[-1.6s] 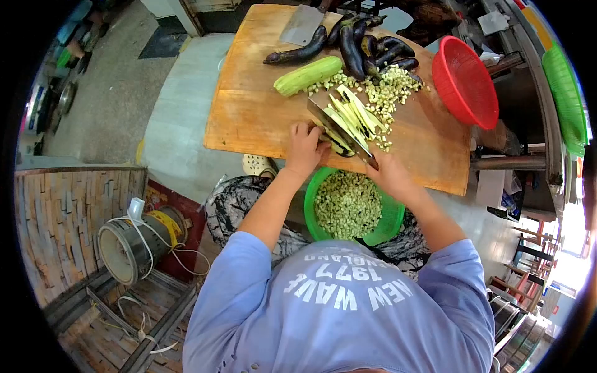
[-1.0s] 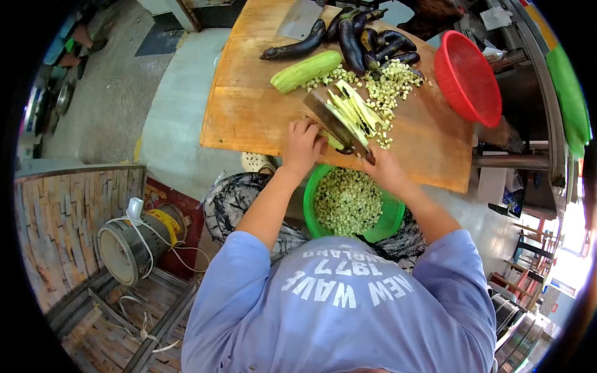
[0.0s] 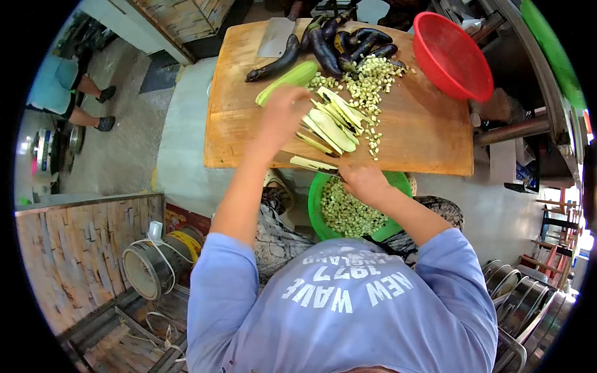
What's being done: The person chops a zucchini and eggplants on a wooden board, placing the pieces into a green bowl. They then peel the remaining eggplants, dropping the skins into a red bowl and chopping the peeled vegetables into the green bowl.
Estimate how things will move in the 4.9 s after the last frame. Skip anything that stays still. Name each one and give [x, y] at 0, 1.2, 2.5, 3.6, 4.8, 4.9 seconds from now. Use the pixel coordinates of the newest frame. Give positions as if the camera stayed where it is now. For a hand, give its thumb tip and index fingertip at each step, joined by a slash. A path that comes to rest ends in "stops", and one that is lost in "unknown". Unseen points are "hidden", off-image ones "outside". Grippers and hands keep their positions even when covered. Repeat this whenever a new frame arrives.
steel cleaver with dark handle: [315, 166] [313, 168] [307, 128] [299, 133] [309, 130] [298, 150]
bunch of cut eggplant pieces: [328, 131] [340, 136] [298, 139] [294, 142] [294, 141] [309, 135]
left hand: [309, 106]/[304, 97] [322, 134]/[331, 125] [302, 148]/[298, 137] [300, 146]/[297, 138] [282, 132]/[279, 126] [259, 128]/[258, 125]
right hand: [347, 183]/[347, 173] [348, 183]/[347, 178] [342, 156]/[348, 154] [335, 159]/[341, 156] [342, 163]/[346, 161] [332, 176]/[335, 171]

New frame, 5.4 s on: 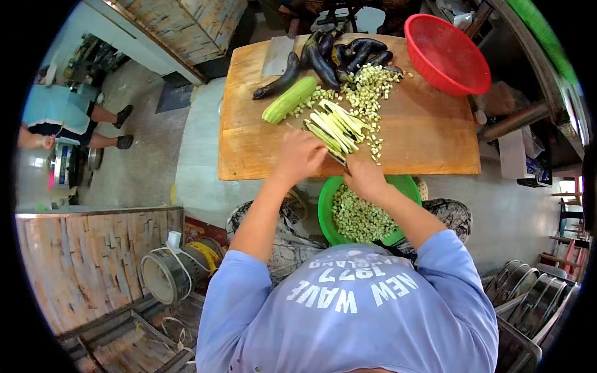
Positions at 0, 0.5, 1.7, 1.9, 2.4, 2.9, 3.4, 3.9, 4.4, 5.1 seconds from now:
steel cleaver with dark handle: [330, 154] [310, 163] [319, 178] [319, 179] [322, 184] [392, 135] [374, 114] [366, 111] [377, 112] [370, 115]
bunch of cut eggplant pieces: [328, 136] [320, 154] [338, 139] [338, 136] [345, 128] [346, 131] [342, 130] stops
left hand: [323, 150]/[320, 146] [314, 173]/[312, 173] [315, 158]/[356, 128] [321, 154]/[359, 120] [332, 145]/[360, 111] [352, 153]/[348, 107] [356, 144]/[347, 107] [355, 140]/[345, 106] [358, 143]/[348, 111] [360, 140]/[344, 112]
right hand: [346, 173]/[354, 165] [334, 195]/[343, 180] [352, 201]/[351, 193] [354, 200]/[351, 190] [359, 202]/[354, 191] [395, 183]/[396, 174] [383, 155]/[391, 158] [375, 147]/[380, 151] [397, 148]/[403, 147] [388, 157]/[393, 152]

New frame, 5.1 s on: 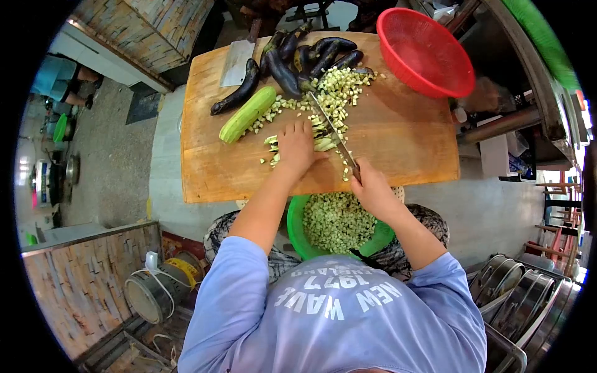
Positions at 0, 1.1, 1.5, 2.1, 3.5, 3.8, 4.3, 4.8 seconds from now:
steel cleaver with dark handle: [332, 131] [324, 120] [324, 136] [321, 134] [312, 129] [311, 138] [313, 129] [303, 136]
bunch of cut eggplant pieces: [304, 143] [300, 146] [299, 146] [297, 144] [296, 147] [299, 141] [297, 145] [297, 158]
left hand: [325, 155]/[306, 124] [323, 156]/[305, 124] [323, 155]/[301, 122] [321, 157]/[299, 122] [316, 159]/[293, 122] [311, 159]/[289, 126] [311, 152]/[287, 122] [298, 146]/[293, 133]
right hand: [353, 178]/[359, 171] [337, 160]/[344, 159] [340, 175]/[347, 173] [338, 175]/[344, 171] [329, 169]/[336, 167] [333, 179]/[340, 175] [331, 174]/[339, 174] [324, 174]/[332, 171]

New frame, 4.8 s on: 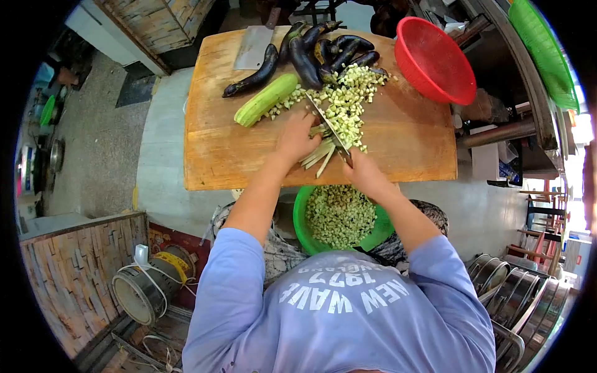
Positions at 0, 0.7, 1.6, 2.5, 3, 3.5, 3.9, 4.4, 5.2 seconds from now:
steel cleaver with dark handle: [327, 126] [323, 127] [330, 126] [322, 141] [318, 144] [316, 134] [308, 140] stops
bunch of cut eggplant pieces: [316, 147] [316, 148] [313, 153] [310, 156] [308, 158] [306, 159] [305, 161] [310, 149] [306, 147]
left hand: [319, 136]/[314, 122] [313, 137]/[310, 126] [309, 134]/[308, 125] [303, 139]/[301, 130] [300, 141]/[297, 131] [298, 146]/[293, 135] [303, 149]/[296, 139] [315, 158]/[296, 128] [302, 148]/[296, 133]
right hand: [347, 165]/[353, 162] [345, 166]/[352, 165] [350, 173]/[356, 172] [349, 182]/[355, 180] [347, 185]/[354, 181] [342, 179]/[349, 177] [333, 176]/[339, 175] [336, 171]/[341, 170] [340, 175]/[345, 171]

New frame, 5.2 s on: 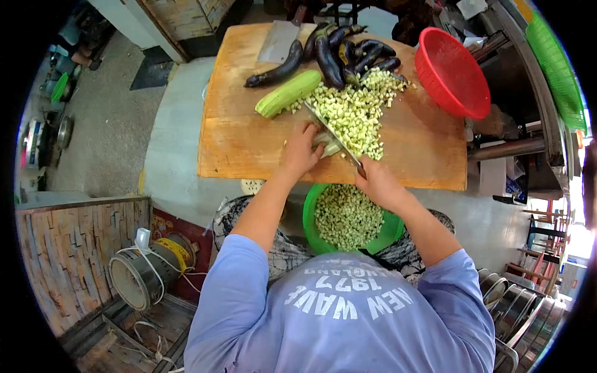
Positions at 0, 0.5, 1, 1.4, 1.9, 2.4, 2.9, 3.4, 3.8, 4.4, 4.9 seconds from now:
steel cleaver with dark handle: [332, 133] [330, 134] [325, 136] [324, 139] [314, 140] [314, 141] [307, 148] [384, 154] [343, 172] [335, 164] [369, 162]
bunch of cut eggplant pieces: [326, 144] [324, 147] [323, 149] [321, 155] [318, 157] [315, 163] [310, 166] [341, 145] [346, 135] stops
left hand: [321, 144]/[317, 129] [317, 142]/[315, 132] [318, 148]/[314, 137] [320, 164]/[316, 148] [318, 161]/[313, 148] [314, 170]/[310, 158] [308, 170]/[306, 164] [337, 145]/[335, 140] [316, 161]/[312, 158] [310, 160]/[308, 155] [314, 154]/[315, 149]
right hand: [357, 173]/[363, 170] [356, 177]/[363, 175] [349, 176]/[356, 174] [350, 182]/[355, 178] [339, 181]/[344, 179] [335, 184]/[340, 180] [329, 188]/[333, 182] [392, 204]/[396, 202] [362, 213]/[366, 210] [357, 205]/[362, 202] [387, 204]/[391, 201]

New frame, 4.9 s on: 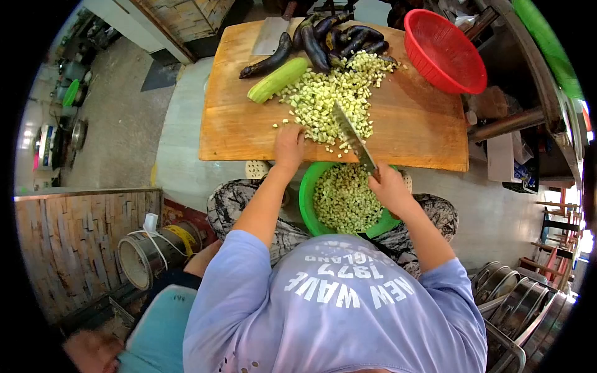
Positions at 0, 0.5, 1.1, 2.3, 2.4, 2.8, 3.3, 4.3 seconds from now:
steel cleaver with dark handle: [352, 136] [317, 135] [392, 81] [388, 195] [382, 196] [363, 207] [400, 203] [443, 137]
bunch of cut eggplant pieces: [328, 112] [328, 112] [347, 101] [368, 214] [368, 214] [368, 214] [358, 204] [348, 198]
left hand: [302, 134]/[303, 129] [295, 135]/[292, 131] [338, 104]/[308, 79] [353, 202]/[352, 196] [362, 206]/[361, 200] [381, 223]/[390, 200] [365, 208]/[366, 183] [327, 132]/[333, 115]
right hand: [373, 177]/[377, 175] [344, 172]/[348, 168] [404, 113]/[409, 114] [421, 227]/[422, 222] [415, 227]/[413, 222] [396, 237]/[379, 228] [415, 238]/[412, 226] [440, 179]/[448, 159]

